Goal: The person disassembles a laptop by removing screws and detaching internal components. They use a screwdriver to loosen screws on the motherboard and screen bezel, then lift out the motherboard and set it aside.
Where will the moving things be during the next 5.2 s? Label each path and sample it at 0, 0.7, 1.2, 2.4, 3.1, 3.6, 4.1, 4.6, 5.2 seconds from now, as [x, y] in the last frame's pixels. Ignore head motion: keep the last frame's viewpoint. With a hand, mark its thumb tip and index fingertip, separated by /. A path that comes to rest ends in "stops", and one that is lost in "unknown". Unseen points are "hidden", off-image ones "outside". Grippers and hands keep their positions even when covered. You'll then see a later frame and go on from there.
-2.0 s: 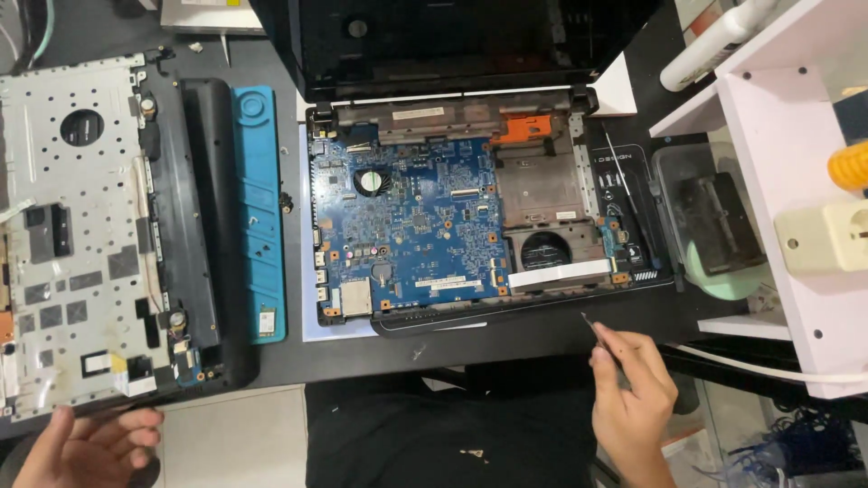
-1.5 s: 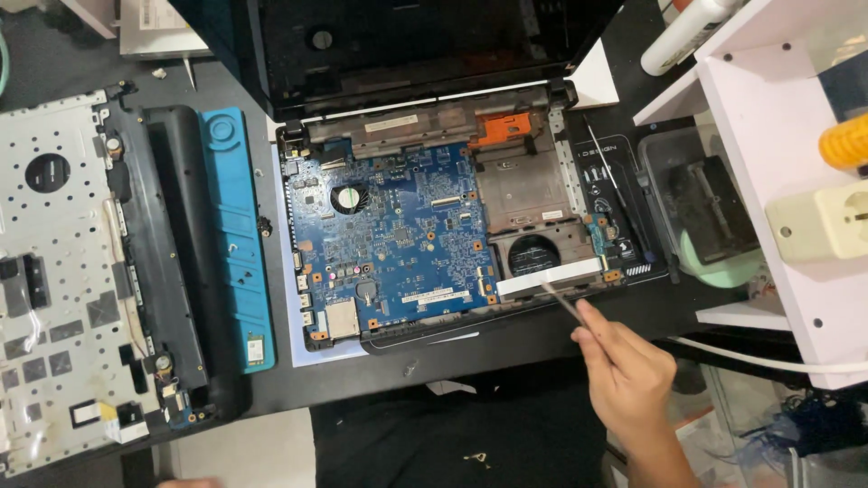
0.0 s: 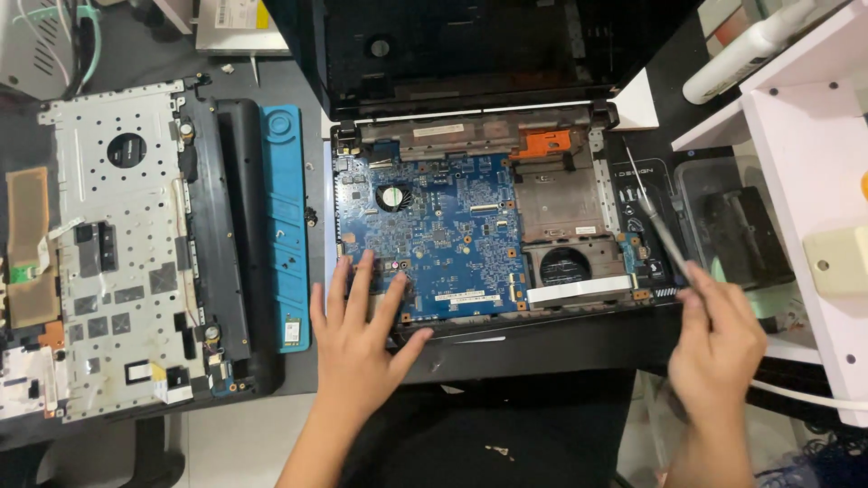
metal tweezers: [670, 244] [653, 236] [612, 232] stops
black display cable with connector: [384, 153] [384, 153] [384, 153] hidden hidden hidden [369, 164] stops
left hand: [427, 331]/[406, 281] [427, 335]/[396, 281] [416, 315]/[360, 264] [404, 313]/[347, 262] [427, 337]/[359, 264] [426, 339]/[359, 263] [427, 338]/[365, 265] [426, 337]/[366, 265] [411, 319]/[365, 264]
right hand: [688, 299]/[683, 271] [665, 253]/[670, 236] [470, 265]/[468, 240] [366, 172]/[355, 153] [384, 161]/[373, 158] [398, 152]/[379, 147] [393, 166]/[390, 156] [396, 165]/[391, 158] [395, 168]/[396, 161]

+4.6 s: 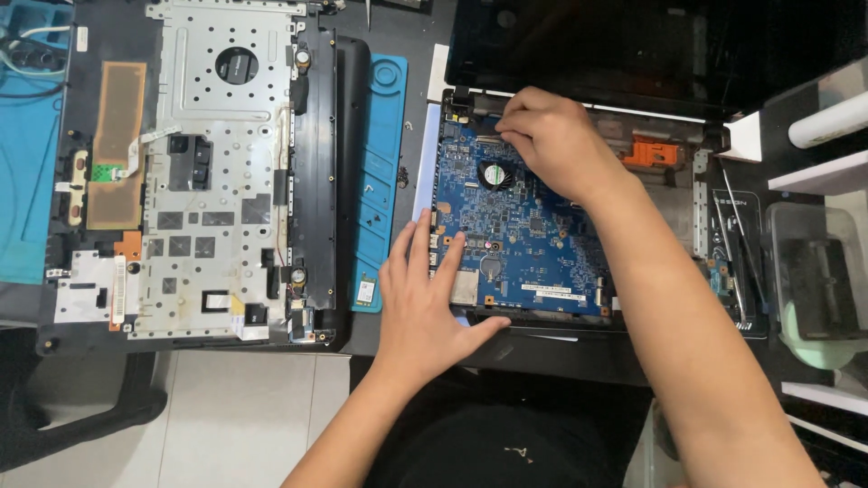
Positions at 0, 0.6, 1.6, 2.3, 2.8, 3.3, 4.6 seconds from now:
left hand: [502, 324]/[458, 236] [493, 301]/[456, 235] [490, 298]/[458, 241] stops

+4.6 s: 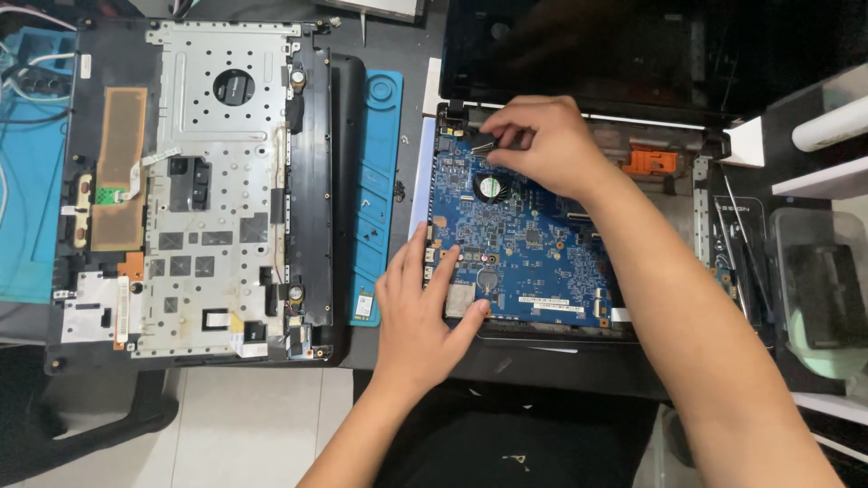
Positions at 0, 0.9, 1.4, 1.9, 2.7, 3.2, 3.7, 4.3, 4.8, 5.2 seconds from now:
black display cable with connector: [484, 144] [488, 116] [478, 126] stops
white ribbon cable: hidden hidden [665, 316] [665, 316] [665, 316] [665, 316] [642, 311] [641, 311] [656, 310] [680, 314]
left hand: [483, 306]/[453, 251] [484, 305]/[454, 249] [486, 311]/[455, 249] [501, 331]/[463, 245] [499, 330]/[468, 248] [493, 329]/[468, 248] [499, 319]/[477, 253] [499, 316]/[483, 260] [574, 353]/[579, 316] [724, 336]/[752, 309]
right hand: [492, 155]/[488, 129] [499, 125]/[505, 110] [667, 205]/[662, 190] [661, 275]/[659, 259] [712, 333]/[721, 313] [690, 336]/[706, 312] [634, 316]/[648, 303] [636, 311]/[655, 311] [727, 331]/[731, 319] [736, 333]/[750, 321]

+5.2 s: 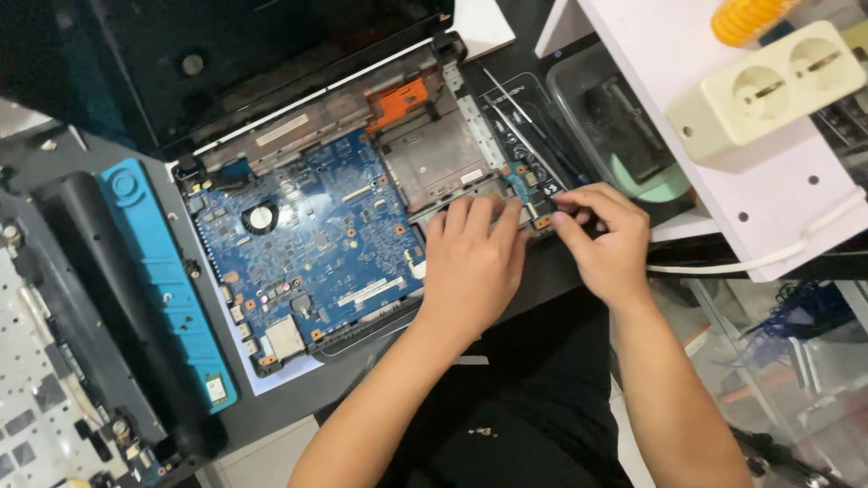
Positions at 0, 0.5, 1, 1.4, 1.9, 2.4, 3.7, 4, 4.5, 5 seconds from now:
white ribbon cable: [488, 236] [517, 222] [514, 223] [511, 226] [514, 225] [511, 227] [514, 222] [515, 223] [515, 225] [507, 229]
left hand: [517, 238]/[517, 202] [518, 229]/[503, 220] [510, 230]/[498, 227] [508, 235]/[496, 233] [509, 236]/[495, 233] [505, 236]/[492, 237] [508, 231]/[493, 236] [507, 232]/[490, 233] stops
right hand: [558, 214]/[561, 197] [553, 217]/[559, 203] [538, 212]/[552, 196] [531, 216]/[542, 203] [543, 210]/[546, 207] [535, 216]/[542, 206] [555, 218]/[551, 200] [553, 218]/[551, 202] [551, 218]/[551, 201] [539, 215]/[549, 202]

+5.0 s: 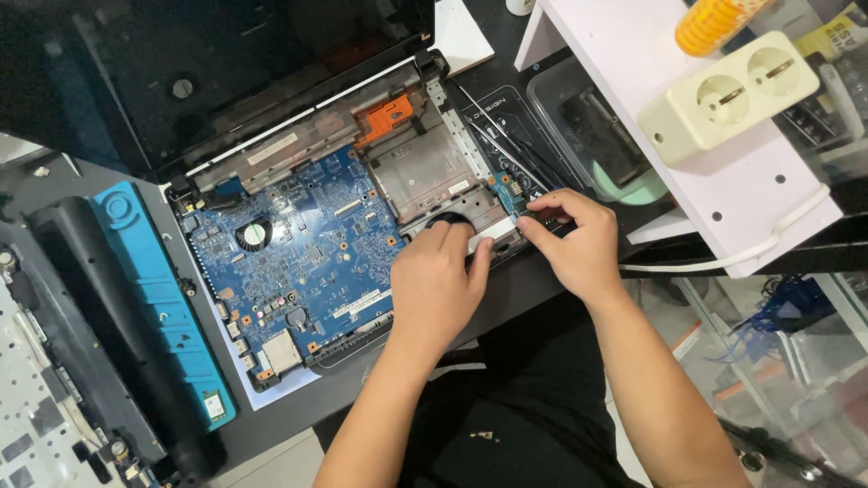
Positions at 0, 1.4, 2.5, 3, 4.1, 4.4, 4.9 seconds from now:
white ribbon cable: [491, 235] [468, 250] stops
left hand: [490, 240]/[469, 242] [495, 251]/[483, 224] stops
right hand: [522, 220]/[531, 206] [519, 210]/[500, 173] [491, 176]/[490, 171] [502, 163]/[498, 151] [489, 172]/[491, 169] [489, 174]/[490, 172] [493, 172]/[490, 162]

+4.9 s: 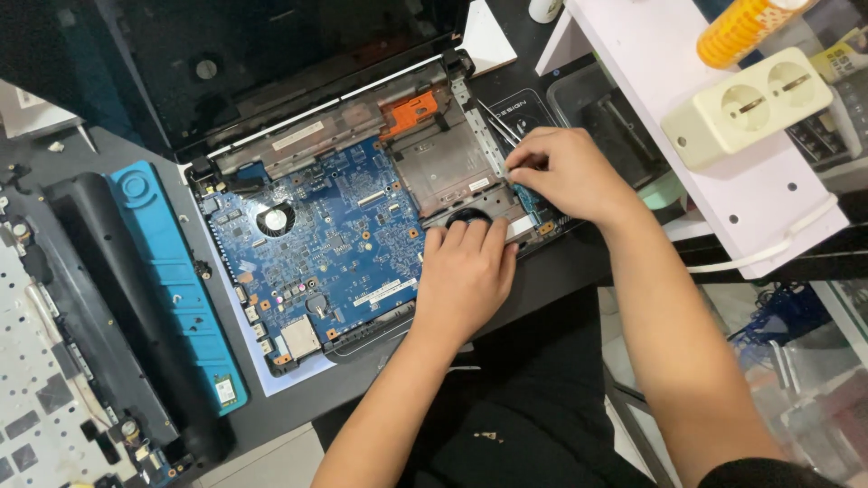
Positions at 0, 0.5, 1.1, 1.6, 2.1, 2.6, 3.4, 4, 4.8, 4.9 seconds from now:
small blue USB circuit board: [530, 205] [540, 208] [542, 208] [538, 203] [536, 200] [539, 197] [501, 272] [437, 377] [413, 197] [411, 193]
left hand: [514, 247]/[503, 226] [530, 258]/[522, 195] [533, 260]/[519, 192] [522, 233]/[516, 186] [504, 180]/[497, 176] [524, 174]/[504, 176] [464, 255]/[459, 256] [418, 363]/[409, 361] [273, 386]/[243, 381] [276, 384]/[252, 377]
right hand: [514, 177]/[512, 167] [537, 175]/[535, 167] [533, 165]/[516, 157] [526, 168]/[516, 169] [517, 178]/[512, 173] [521, 173]/[514, 158] [546, 257]/[528, 235] [471, 372]/[465, 362] [442, 194]/[431, 151] [441, 189]/[430, 148]

